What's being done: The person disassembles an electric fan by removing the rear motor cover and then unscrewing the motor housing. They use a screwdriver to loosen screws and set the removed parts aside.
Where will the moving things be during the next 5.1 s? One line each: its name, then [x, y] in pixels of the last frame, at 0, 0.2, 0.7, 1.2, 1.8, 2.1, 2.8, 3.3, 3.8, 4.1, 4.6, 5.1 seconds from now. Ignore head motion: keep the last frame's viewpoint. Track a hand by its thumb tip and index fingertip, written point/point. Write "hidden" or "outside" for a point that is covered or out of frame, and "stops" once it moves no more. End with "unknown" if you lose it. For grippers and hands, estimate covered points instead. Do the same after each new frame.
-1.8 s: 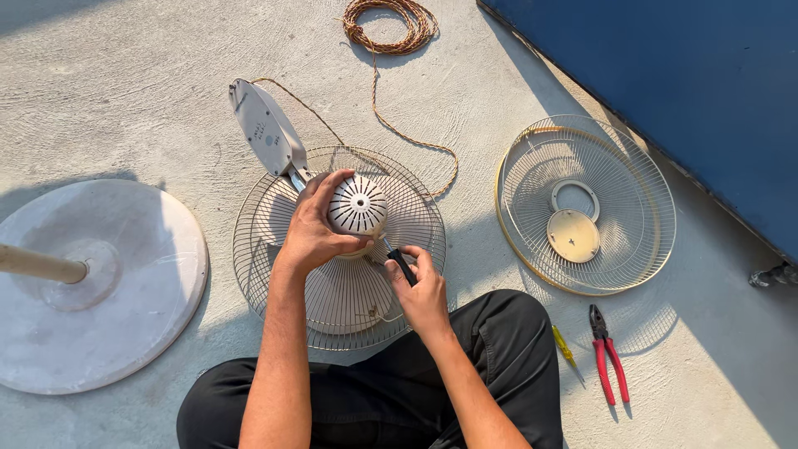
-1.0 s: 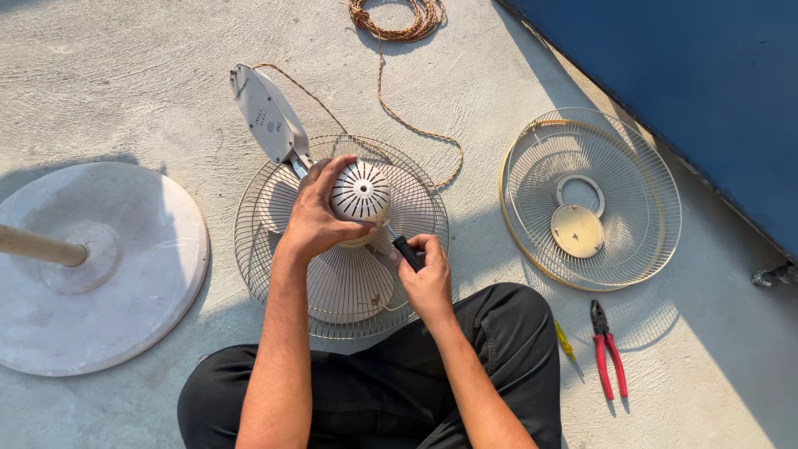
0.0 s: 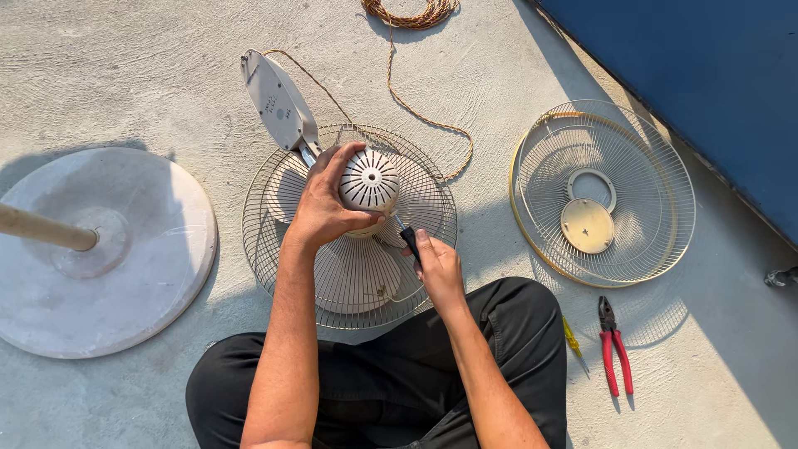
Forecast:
black-handled screwdriver: [409, 237] [413, 233] [406, 235] [428, 229] [409, 218] [407, 222] [411, 240] [409, 232] [406, 232] [402, 238] [430, 266] [415, 245]
white vented motor cover: [368, 187] [366, 184] [366, 184] [367, 185] [368, 188] [370, 190] [371, 193] [370, 191] [365, 198] [366, 198] [361, 195] [348, 185]
fan head with motor, blades and rear grille: [350, 224] [350, 223] [350, 223] [348, 225] [348, 229] [348, 228] [347, 230] [350, 230] [345, 240] [347, 241] [350, 236] [348, 223]
left hand: [378, 230]/[363, 148] [380, 228]/[359, 146] [379, 228]/[361, 145] [375, 228]/[359, 147] [375, 230]/[362, 150] [372, 228]/[364, 153] [372, 229]/[367, 156] [382, 227]/[362, 153] [390, 197]/[383, 180] [390, 198]/[384, 184] [390, 221]/[366, 175] [370, 220]/[383, 225]
right hand: [416, 232]/[403, 248] [410, 239]/[425, 236] [411, 235]/[403, 229] [401, 226]/[408, 213] [390, 217]/[397, 218] [393, 220]/[404, 227] [406, 231]/[405, 238] [397, 219]/[399, 219] [389, 221]/[395, 226] [392, 226]/[394, 229] [428, 261]/[422, 248] [424, 259]/[426, 246]

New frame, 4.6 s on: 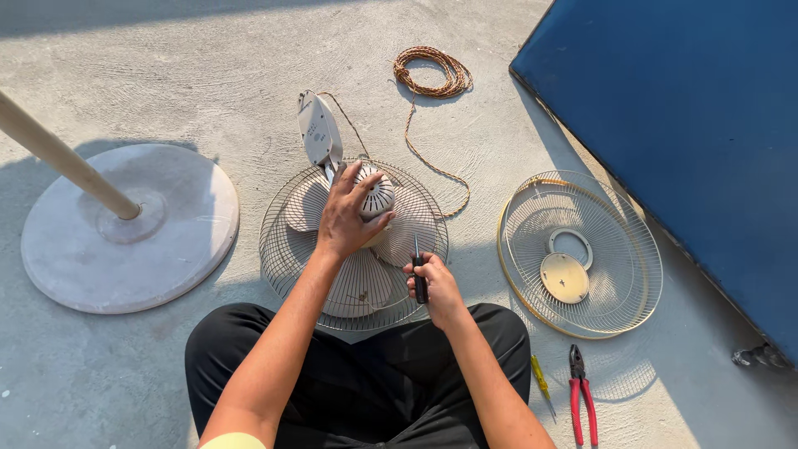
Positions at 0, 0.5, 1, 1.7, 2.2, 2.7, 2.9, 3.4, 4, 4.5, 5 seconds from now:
black-handled screwdriver: [419, 271] [409, 248] [404, 242] [400, 239] [405, 239] [397, 229] [396, 233] stops
left hand: [391, 217]/[380, 174] [375, 217]/[385, 228] [389, 226]/[399, 222] [389, 223]/[402, 224] [395, 221]/[405, 221] [386, 219]/[404, 226] [385, 218]/[404, 225] [389, 218]/[403, 223] [392, 221]/[403, 218] stops
right hand: [418, 265]/[415, 255] [415, 260]/[418, 251] [414, 253]/[413, 248] [418, 247]/[398, 252] [423, 246]/[402, 254] [404, 236]/[401, 244] [391, 238]/[403, 239] [397, 240]/[410, 244] [391, 236]/[405, 239] stops

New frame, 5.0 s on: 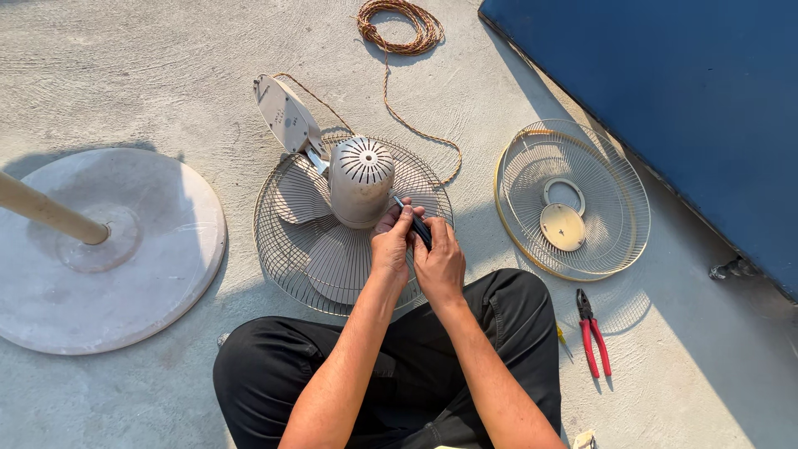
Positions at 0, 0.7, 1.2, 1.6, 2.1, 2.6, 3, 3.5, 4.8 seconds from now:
black-handled screwdriver: [415, 223] [417, 222] [417, 216] [412, 224] [409, 228] [410, 238] [411, 229] [415, 231] [401, 240]
white vented motor cover: [362, 180] [362, 180] [362, 180] [362, 180] [366, 187] [365, 196] [368, 195] [368, 194] [359, 192]
left hand: [409, 206]/[412, 200] [405, 209]/[411, 203] [331, 201]/[347, 211] [324, 124]/[348, 140] [358, 150]/[374, 154] [361, 155]/[374, 161] [362, 157]/[376, 161] [361, 156]/[375, 159] [354, 150]/[367, 156]
right hand: [413, 228]/[427, 224] [432, 223]/[420, 238] [423, 227]/[428, 236] [431, 217]/[404, 236] [421, 219]/[402, 238] [413, 217]/[400, 239] [395, 222]/[416, 218] [402, 229]/[424, 210] [413, 227]/[395, 252]

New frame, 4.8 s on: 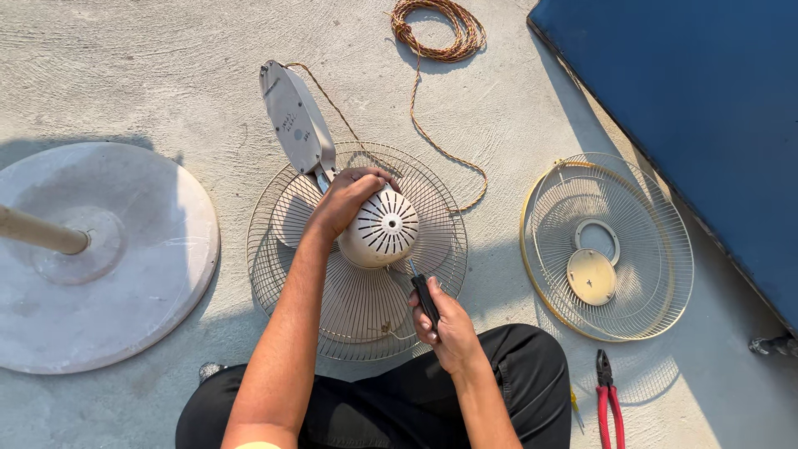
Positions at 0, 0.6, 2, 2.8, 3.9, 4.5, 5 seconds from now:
black-handled screwdriver: [421, 291] [422, 289] [441, 269] [492, 252] [609, 289] [555, 281] [435, 257]
white vented motor cover: [380, 228] [383, 229] [378, 221] [379, 217] [395, 221] stops
small white oscillation knob: hidden hidden [417, 254] hidden [595, 281] [603, 267] [603, 267]
left hand: [380, 182]/[395, 189] [384, 183]/[399, 192] [377, 171]/[387, 170] [364, 169]/[384, 176] [375, 178]/[391, 187] [376, 174]/[395, 184] [384, 166]/[406, 180]
right hand: [437, 278]/[413, 304] [436, 273]/[409, 296] [422, 261]/[424, 261] [483, 258]/[493, 247] [596, 292]/[608, 285] [552, 290]/[556, 274] [400, 266]/[431, 233]

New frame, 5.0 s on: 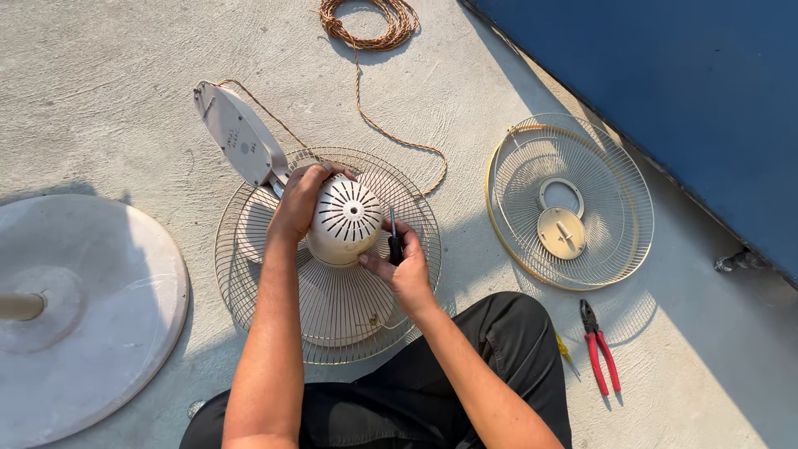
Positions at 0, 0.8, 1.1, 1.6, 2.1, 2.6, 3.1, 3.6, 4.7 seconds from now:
black-handled screwdriver: [395, 242] [387, 207] [386, 213] [394, 209] [400, 195] hidden hidden hidden hidden
white vented motor cover: [347, 220] [350, 207] [350, 206] [353, 197] [356, 176] [402, 167] [464, 191] [473, 197] [453, 186]
fan head with motor, blades and rear grille: [329, 253] [343, 235] [341, 237] [334, 229] [345, 226] stops
left hand: [324, 164]/[350, 174] [333, 194]/[324, 184] [314, 177]/[333, 178] [311, 175]/[332, 165] [314, 165]/[321, 143] [412, 225]/[364, 132] [463, 231]/[438, 162] [471, 232]/[450, 173] [477, 212]/[418, 147]
right hand: [363, 258]/[388, 220] [367, 245]/[366, 183] [369, 246]/[363, 187] [372, 237]/[366, 184] [382, 216]/[376, 170] [431, 221]/[426, 167] [476, 193]/[478, 186] [495, 158]/[486, 158] [482, 169]/[457, 160]

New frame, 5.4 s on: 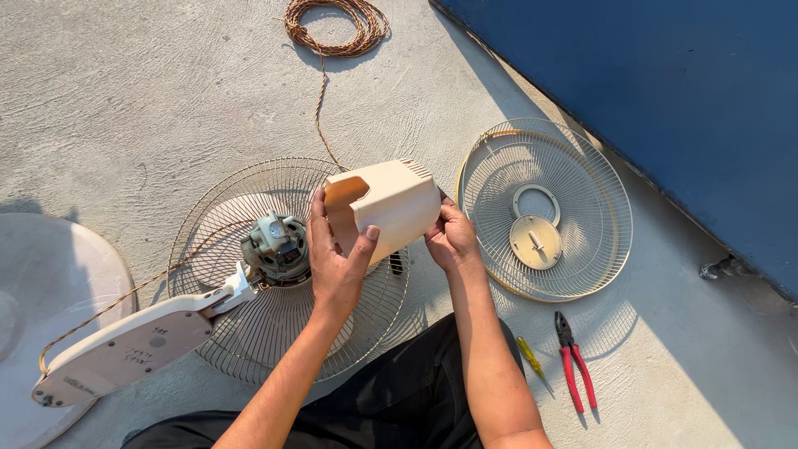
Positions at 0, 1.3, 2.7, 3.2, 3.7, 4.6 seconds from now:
white vented motor cover: [383, 208] [391, 241] [408, 301] [410, 299] [416, 295] [525, 173]
small metal screw: hidden [481, 190] [531, 255] hidden hidden hidden
left hand: [375, 234]/[321, 191] [342, 240]/[378, 230] [366, 314]/[407, 292] [369, 307]/[413, 288] [370, 320]/[404, 294] [400, 298]/[422, 290]
right hand: [438, 204]/[430, 189] [487, 194]/[483, 188] [531, 258]/[539, 254] [539, 271]/[540, 264] [410, 352]/[440, 278] [500, 183]/[537, 184]

